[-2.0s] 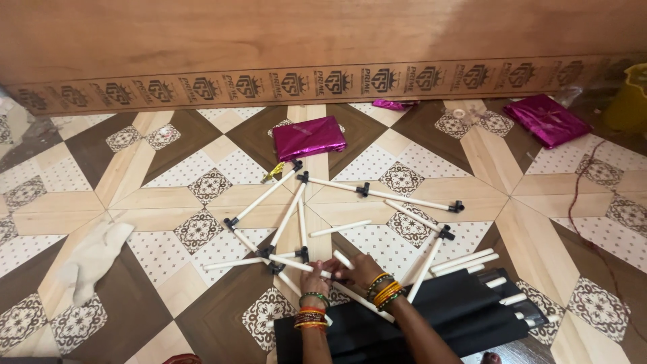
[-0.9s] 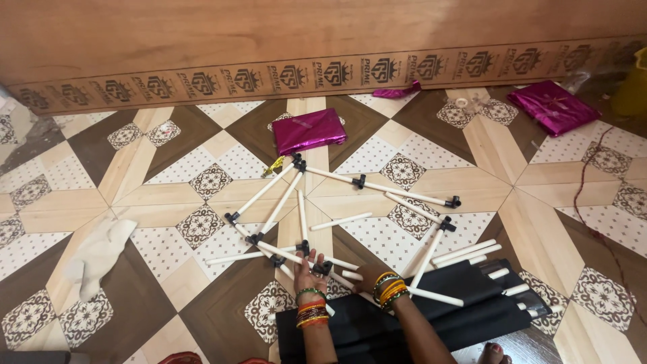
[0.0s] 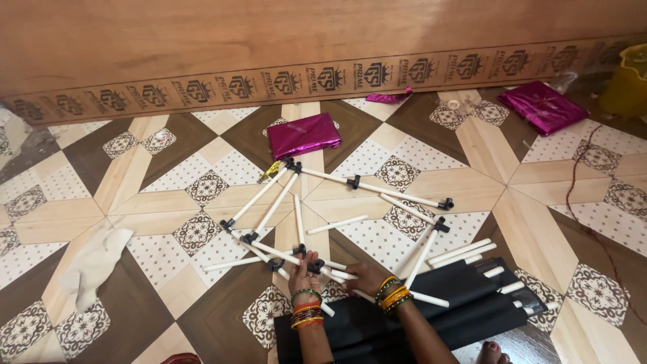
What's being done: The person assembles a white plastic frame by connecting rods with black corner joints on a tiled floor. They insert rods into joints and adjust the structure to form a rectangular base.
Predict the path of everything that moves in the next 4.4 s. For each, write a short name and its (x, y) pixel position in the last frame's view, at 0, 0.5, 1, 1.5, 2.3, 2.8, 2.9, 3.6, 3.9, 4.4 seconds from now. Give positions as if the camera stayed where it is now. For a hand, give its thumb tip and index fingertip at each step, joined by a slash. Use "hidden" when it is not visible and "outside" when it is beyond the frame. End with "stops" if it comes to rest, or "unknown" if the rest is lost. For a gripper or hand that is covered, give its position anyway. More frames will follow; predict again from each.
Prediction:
white plastic rod: (385, 283) (383, 284) (380, 289) (402, 274) (387, 234) (352, 264) (348, 264) (357, 247) (375, 269) (382, 259)
left hand: (302, 260)/(301, 253) (304, 258)/(304, 253) (305, 256)/(306, 253) (300, 263)/(301, 262) (322, 267)/(289, 265) (318, 276)/(289, 265) (318, 276)/(290, 265) (309, 282)/(293, 263) (307, 277)/(297, 264) (314, 276)/(301, 262)
right hand: (344, 286)/(348, 286) (341, 283)/(343, 278) (337, 281)/(340, 274) (365, 251)/(370, 248) (356, 243)/(346, 235) (330, 259)/(320, 244) (329, 259)/(317, 249) (342, 242)/(337, 235) (348, 244)/(345, 238) (378, 262)/(376, 255)

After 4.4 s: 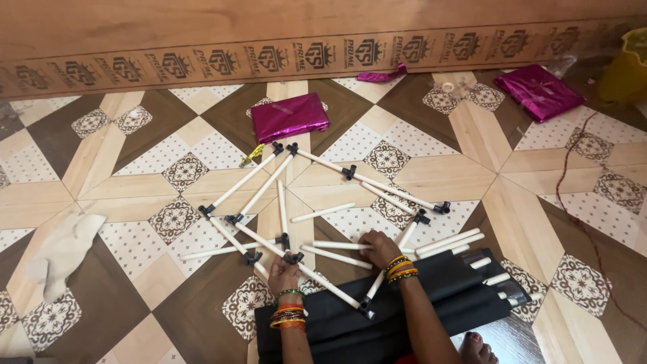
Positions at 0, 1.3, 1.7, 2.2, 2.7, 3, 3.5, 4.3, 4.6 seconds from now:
white rod frame with black joints: (323, 222) (322, 226) (323, 228) (315, 217) (312, 211) (310, 211) (308, 211) (307, 219) (306, 220)
white plastic rod: (366, 248) (383, 237) (365, 296) (359, 275) (351, 267) (345, 269) (343, 268) (384, 202) (380, 210)
white rod with black end joint: (395, 191) (389, 193) (390, 192) (385, 192) (386, 193) (384, 195) (376, 197) (374, 199) (366, 203)
left hand: (297, 262)/(285, 248) (293, 261)/(280, 254) (296, 258)/(295, 258) (297, 261)/(295, 255) (302, 257)/(300, 246) (293, 257)/(299, 247) (289, 258)/(300, 253) (274, 266)/(279, 262) (274, 266)/(272, 257)
right hand: (362, 251)/(360, 243) (376, 249)/(375, 249) (380, 316)/(365, 308) (365, 300)/(356, 290) (355, 292)/(346, 284) (345, 291)/(338, 281) (338, 290)/(334, 280) (383, 213)/(388, 209) (380, 217)/(383, 206)

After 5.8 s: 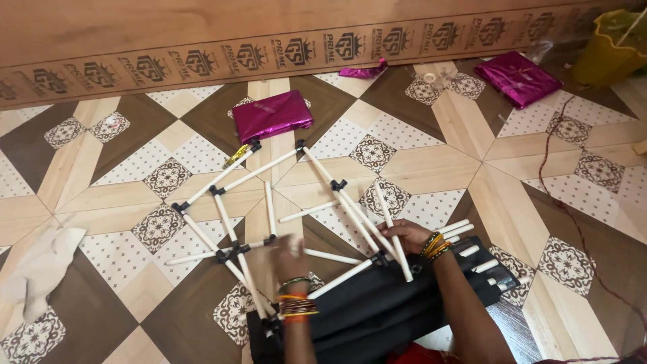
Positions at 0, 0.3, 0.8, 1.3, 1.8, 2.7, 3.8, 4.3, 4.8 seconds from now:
white rod frame with black joints: (295, 229) (291, 233) (292, 233) (288, 233) (291, 230) (286, 230) (281, 230) stops
white plastic rod: (392, 231) (386, 236) (384, 238) (383, 239) (384, 238) (368, 228) (367, 231) (380, 221) (374, 214)
white rod with black end joint: (368, 224) (364, 230) (365, 232) (361, 230) (364, 228) (362, 233) (361, 239) (389, 235) (402, 241)
left hand: (302, 239)/(292, 236) (369, 256)/(360, 257) (369, 261)/(365, 251) (364, 261)/(364, 246) (366, 255)/(364, 243) (326, 187)/(334, 194) (328, 185)/(334, 195) (319, 189)/(335, 192) (319, 191)/(327, 187)
right hand: (384, 234)/(375, 232) (379, 237)/(369, 236) (375, 243)/(368, 242) (373, 245)/(370, 243) (378, 245)/(376, 244) (354, 226)/(355, 234) (354, 228)/(356, 234) (372, 221)/(379, 221) (368, 213)/(371, 199)

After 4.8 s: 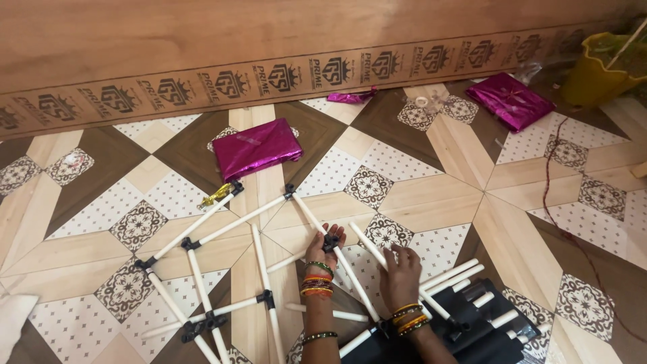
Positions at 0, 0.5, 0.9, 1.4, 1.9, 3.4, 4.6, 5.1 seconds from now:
white rod frame with black joints: (273, 283) (270, 282) (275, 281) (277, 280) (282, 280) (286, 281) (295, 284) (294, 282)
white plastic rod: (387, 268) (358, 274) (362, 271) (362, 265) (366, 264) (377, 265) (310, 293) (304, 289)
left hand: (319, 232)/(327, 226) (318, 231)/(324, 226) (323, 229)/(329, 227) (327, 232)/(331, 232) (328, 233)/(337, 233) (256, 271)/(258, 273) (244, 326)/(250, 315) (246, 324)/(249, 327)
right hand: (381, 266)/(383, 250) (349, 277)/(347, 274) (349, 274)/(348, 270) (349, 272)/(348, 271) (354, 271)/(350, 269) (364, 269)/(358, 269) (307, 297)/(294, 293) (299, 294)/(290, 295)

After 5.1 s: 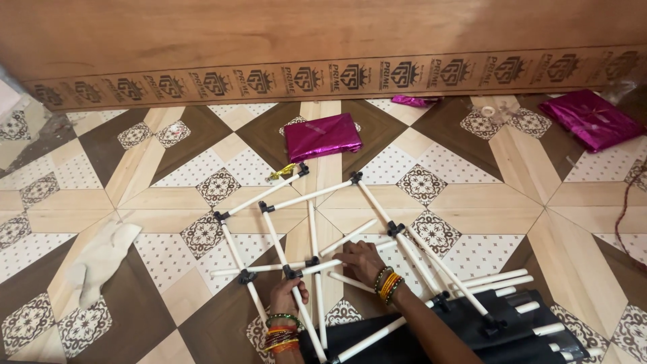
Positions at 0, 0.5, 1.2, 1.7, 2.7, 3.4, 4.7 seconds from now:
white plastic rod: (350, 257) (353, 254) (352, 257) (355, 257) (350, 263) (347, 263) (348, 243)
left hand: (296, 277)/(299, 280) (305, 285)/(310, 286) (312, 287)/(317, 288) (315, 288)/(319, 294) (384, 240)/(391, 230) (385, 239)/(391, 227) (294, 267)/(303, 278)
right hand: (345, 260)/(337, 260) (349, 261)/(340, 258) (346, 264)/(338, 263) (346, 268)/(340, 266) (404, 238)/(400, 220) (402, 235)/(397, 220) (430, 254)/(427, 241)

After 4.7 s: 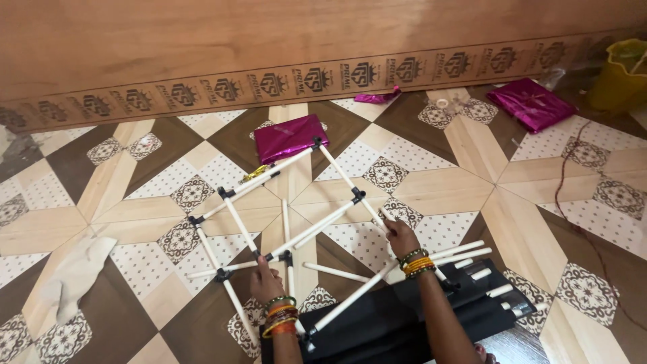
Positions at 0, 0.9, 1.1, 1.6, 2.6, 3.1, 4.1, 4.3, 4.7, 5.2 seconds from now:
white rod frame with black joints: (309, 229) (307, 228) (309, 220) (306, 207) (309, 205) (316, 210) (378, 199) (373, 195) (366, 192) (367, 188)
white plastic rod: (312, 230) (309, 229) (311, 221) (308, 208) (311, 207) (318, 212) (379, 201) (374, 197) (367, 193) (368, 190)
white rod with black end joint: (420, 253) (412, 243) (412, 238) (416, 213) (394, 231) (408, 248) (420, 264) (407, 264) (393, 262) (377, 277)
left hand: (261, 257)/(271, 266) (285, 288)/(289, 310) (299, 293)/(296, 309) (286, 266)/(298, 277) (288, 266)/(307, 274) (312, 263)/(324, 280) (364, 252)/(367, 266) (337, 243)/(349, 258) (330, 262)/(331, 256) (315, 242)/(329, 250)
right hand: (388, 233)/(385, 221) (404, 248)/(406, 229) (405, 239)/(406, 227) (419, 205)/(410, 196) (397, 222)/(390, 218) (395, 236)/(398, 241) (418, 249)/(416, 258) (402, 248)/(401, 256) (389, 251)/(387, 252) (368, 258)/(368, 268)

